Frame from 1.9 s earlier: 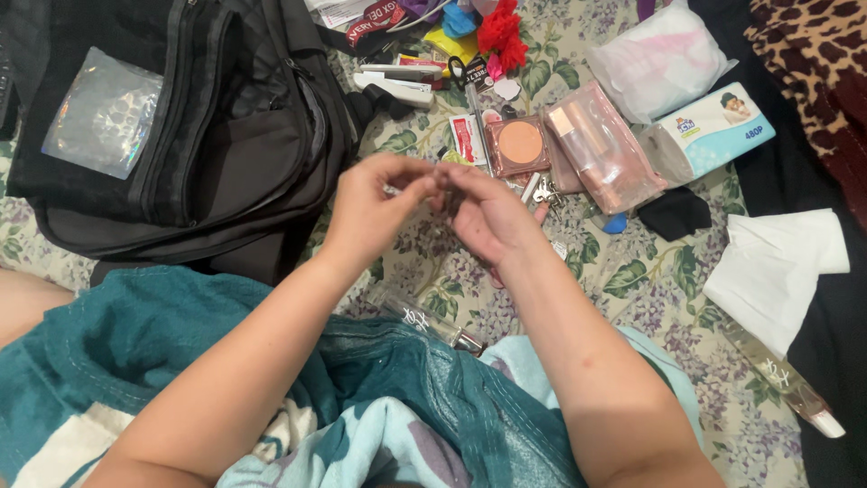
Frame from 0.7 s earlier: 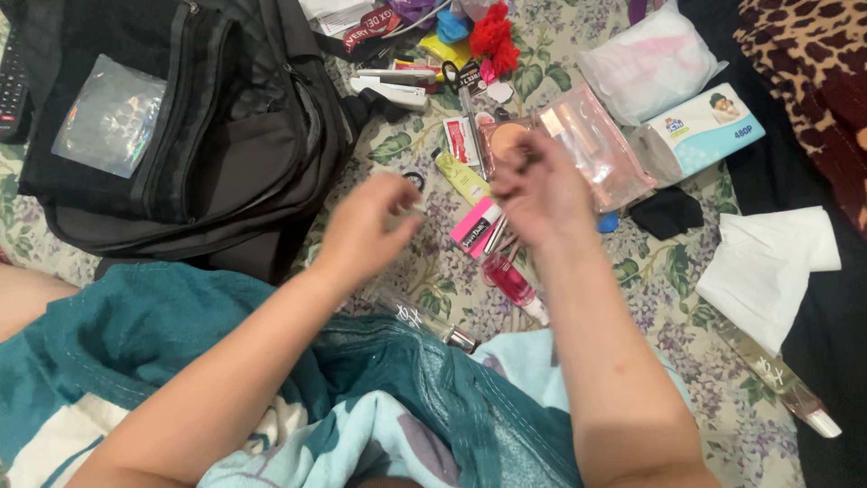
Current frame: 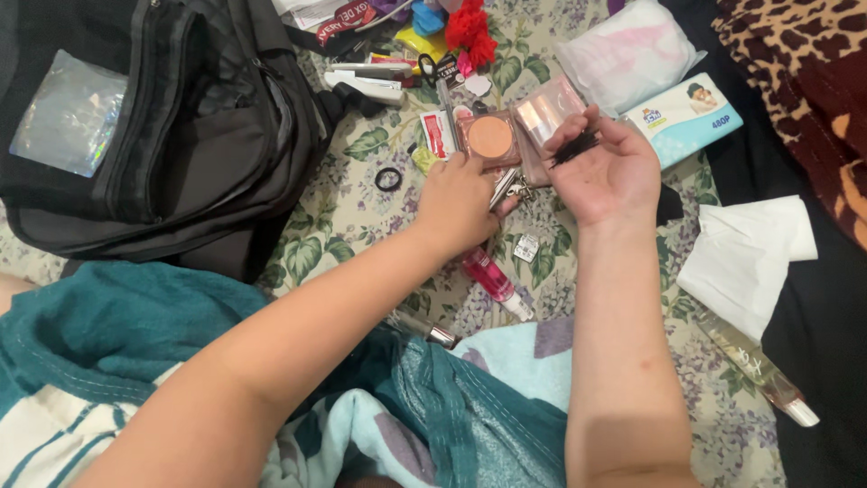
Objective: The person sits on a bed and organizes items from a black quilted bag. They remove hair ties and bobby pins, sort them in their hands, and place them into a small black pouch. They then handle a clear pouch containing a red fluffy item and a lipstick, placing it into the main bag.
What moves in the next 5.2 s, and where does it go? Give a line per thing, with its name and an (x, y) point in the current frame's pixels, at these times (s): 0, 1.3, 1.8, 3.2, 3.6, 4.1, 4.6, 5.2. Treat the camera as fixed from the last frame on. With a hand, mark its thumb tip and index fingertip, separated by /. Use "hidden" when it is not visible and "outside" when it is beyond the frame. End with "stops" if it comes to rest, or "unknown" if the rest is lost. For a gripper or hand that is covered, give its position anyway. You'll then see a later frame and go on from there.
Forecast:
bunch of black bobby pins: (574, 146) (592, 139) (478, 169) (382, 194) (381, 196) (400, 205) (441, 198) (436, 202)
left hand: (511, 207)/(485, 192) (510, 208)/(484, 210) (477, 145)/(467, 144) (367, 213)/(352, 212) (371, 211)/(365, 199) (332, 193)/(330, 190) (325, 229)/(323, 228) (373, 428)/(384, 411)
right hand: (605, 123)/(594, 115) (604, 122)/(597, 116) (488, 135)/(470, 132) (393, 170)/(368, 157) (397, 174)/(366, 163) (408, 189)/(389, 169) (446, 176)/(440, 162) (478, 194)/(464, 195)

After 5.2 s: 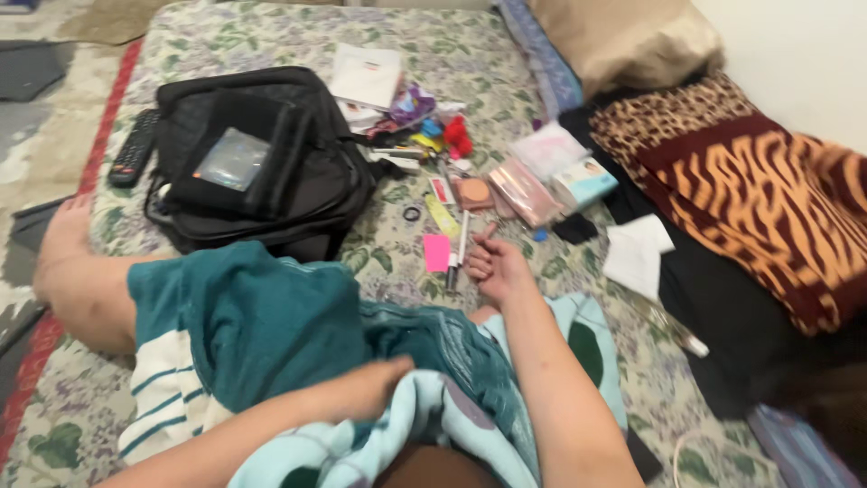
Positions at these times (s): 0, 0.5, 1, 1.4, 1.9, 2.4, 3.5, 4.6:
bunch of black bobby pins: (456, 244) (454, 243) (438, 245) (440, 238) (442, 242) (446, 237) (444, 243) (439, 241)
left hand: (406, 392)/(415, 379) (322, 407)/(312, 411) (418, 219)/(418, 218) (420, 228)/(419, 223) (426, 219)/(430, 212) (425, 213)/(427, 205) (425, 221)/(426, 211) (420, 238)/(422, 228)
right hand: (487, 238)/(477, 237) (461, 222)/(451, 218) (450, 226)/(426, 220) (451, 229)/(426, 220) (448, 231)/(429, 223) (453, 225)/(431, 217) (453, 225)/(426, 221) (447, 226)/(420, 224)

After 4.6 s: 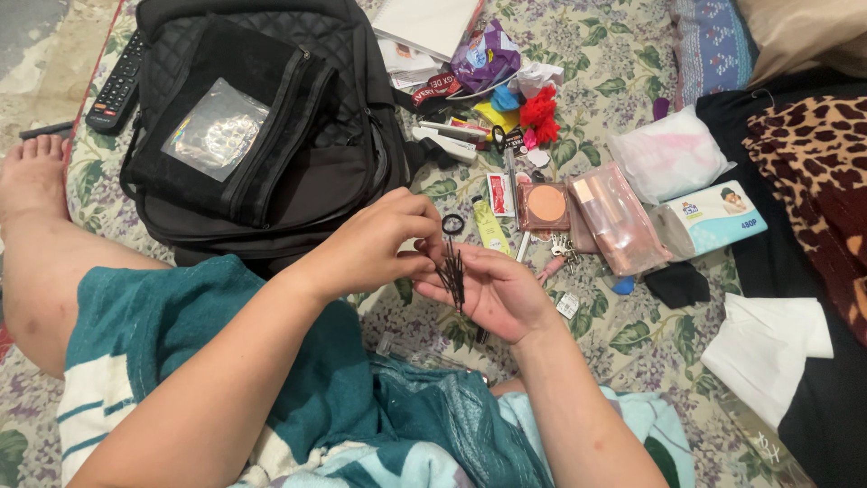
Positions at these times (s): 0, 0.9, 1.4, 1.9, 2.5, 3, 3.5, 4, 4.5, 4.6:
bunch of black bobby pins: (452, 274) (454, 273) (456, 269) (474, 291) (452, 271) (448, 271) (480, 291) (480, 290) (473, 283) (472, 282)
left hand: (425, 272)/(428, 259) (418, 268)/(430, 253) (428, 254)/(432, 239) (467, 280)/(480, 264) (427, 226)/(440, 209) (436, 219)/(432, 219) (483, 267)/(470, 260) (487, 264)/(471, 251) (445, 243)/(447, 234) (447, 245)/(452, 237)
right hand: (466, 250)/(430, 243) (469, 247)/(430, 243) (489, 225)/(432, 236) (528, 229)/(435, 223) (552, 222)/(424, 230) (543, 220)/(414, 233) (538, 223)/(438, 222) (540, 223)/(442, 218) (546, 217)/(423, 224) (546, 218)/(425, 222)

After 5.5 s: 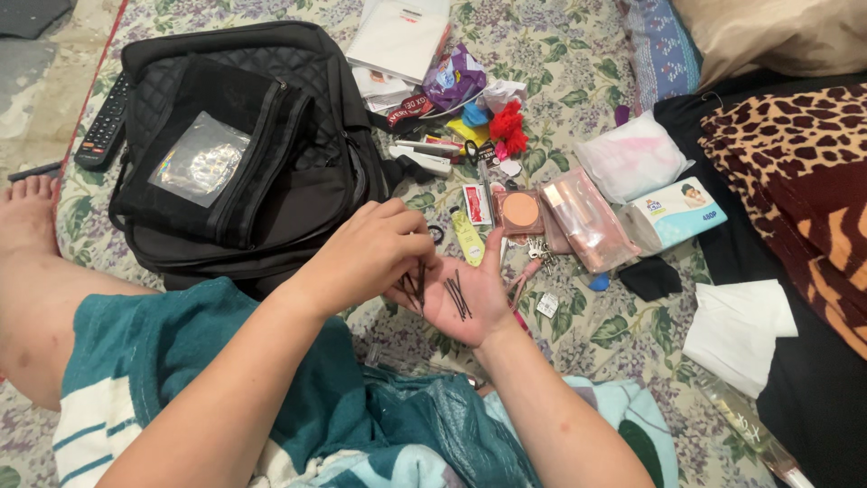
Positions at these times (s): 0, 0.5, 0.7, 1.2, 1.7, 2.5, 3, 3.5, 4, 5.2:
bunch of black bobby pins: (447, 291) (446, 293) (446, 293) (446, 291) (461, 304) (457, 288) (456, 288) (464, 289) (466, 291) (462, 303)
left hand: (415, 270)/(424, 264) (416, 267)/(418, 256) (413, 259)/(413, 249) (412, 260)/(414, 252) (457, 291)/(463, 289) (407, 252)/(413, 245) (409, 250)/(409, 238) (445, 258)/(450, 246) (436, 267)/(440, 256) (448, 288)/(453, 277)
right hand: (510, 225)/(394, 244) (511, 226)/(394, 246) (512, 224)/(394, 243) (512, 228)/(397, 244) (508, 228)/(400, 239) (523, 224)/(404, 238) (521, 225)/(404, 238) (523, 224)/(416, 235) (523, 225)/(414, 231) (509, 233)/(412, 238)

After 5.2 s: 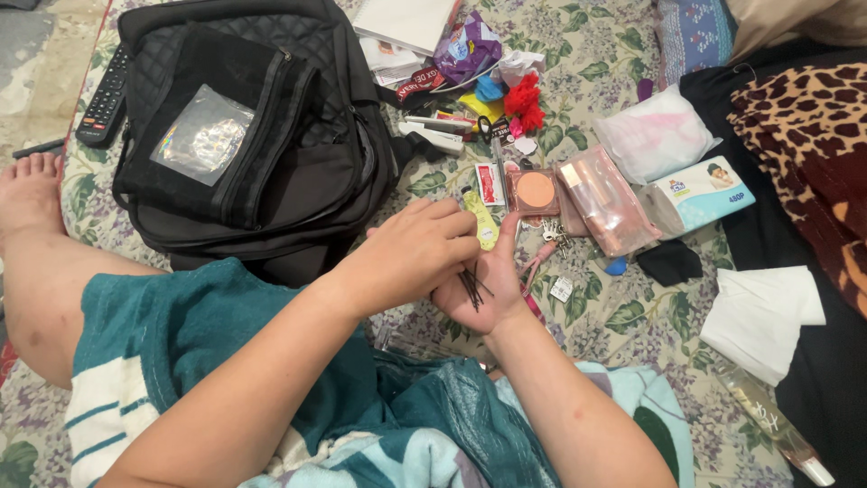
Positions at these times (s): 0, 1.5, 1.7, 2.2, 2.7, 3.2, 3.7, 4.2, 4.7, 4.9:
bunch of black bobby pins: (473, 286) (486, 272) (486, 274) (485, 277) (482, 280) stops
left hand: (459, 271)/(465, 260) (436, 219)/(439, 205) (433, 228)/(437, 213) (426, 227)/(437, 216) (420, 236)/(427, 230) (424, 233)/(422, 223) (471, 264)/(475, 255) (420, 245)/(430, 240) (428, 239)/(429, 229) (460, 261)/(463, 251)
right hand: (523, 213)/(421, 218) (563, 208)/(436, 193) (561, 209)/(432, 195) (561, 210)/(427, 203) (553, 209)/(418, 211) (547, 208)/(419, 213) (538, 216)/(428, 212) (546, 210)/(415, 213) (545, 209)/(421, 211) (539, 214)/(431, 207)

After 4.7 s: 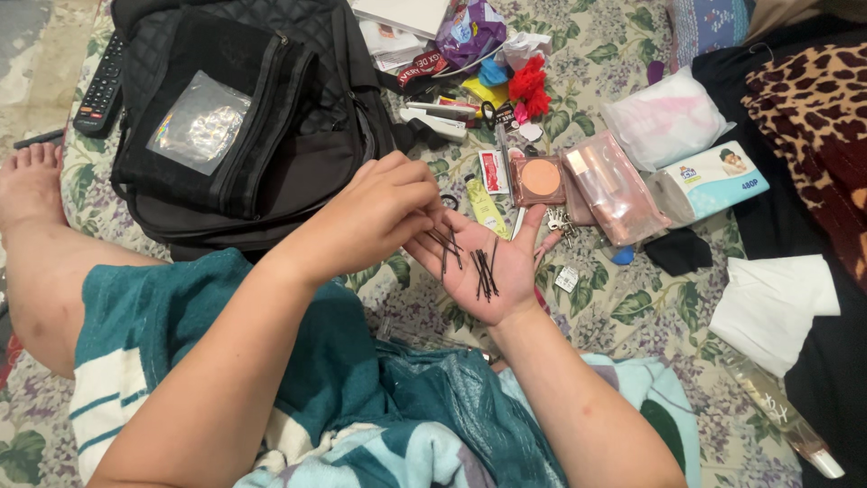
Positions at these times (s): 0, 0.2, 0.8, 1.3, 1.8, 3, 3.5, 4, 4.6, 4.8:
left hand: (431, 230)/(432, 220) (464, 254)/(467, 243) (426, 241)/(435, 231) (474, 255)/(479, 242) (458, 263)/(468, 254) (454, 231)/(442, 227) (442, 233)/(434, 233) (500, 253)/(491, 245) (460, 236)/(448, 222) (458, 246)/(447, 242)
right hand: (553, 198)/(424, 201) (546, 204)/(434, 197) (554, 199)/(423, 204) (543, 207)/(439, 198) (553, 205)/(438, 198) (557, 199)/(433, 195) (549, 202)/(424, 200) (552, 206)/(437, 189) (554, 196)/(450, 172) (557, 194)/(449, 167)

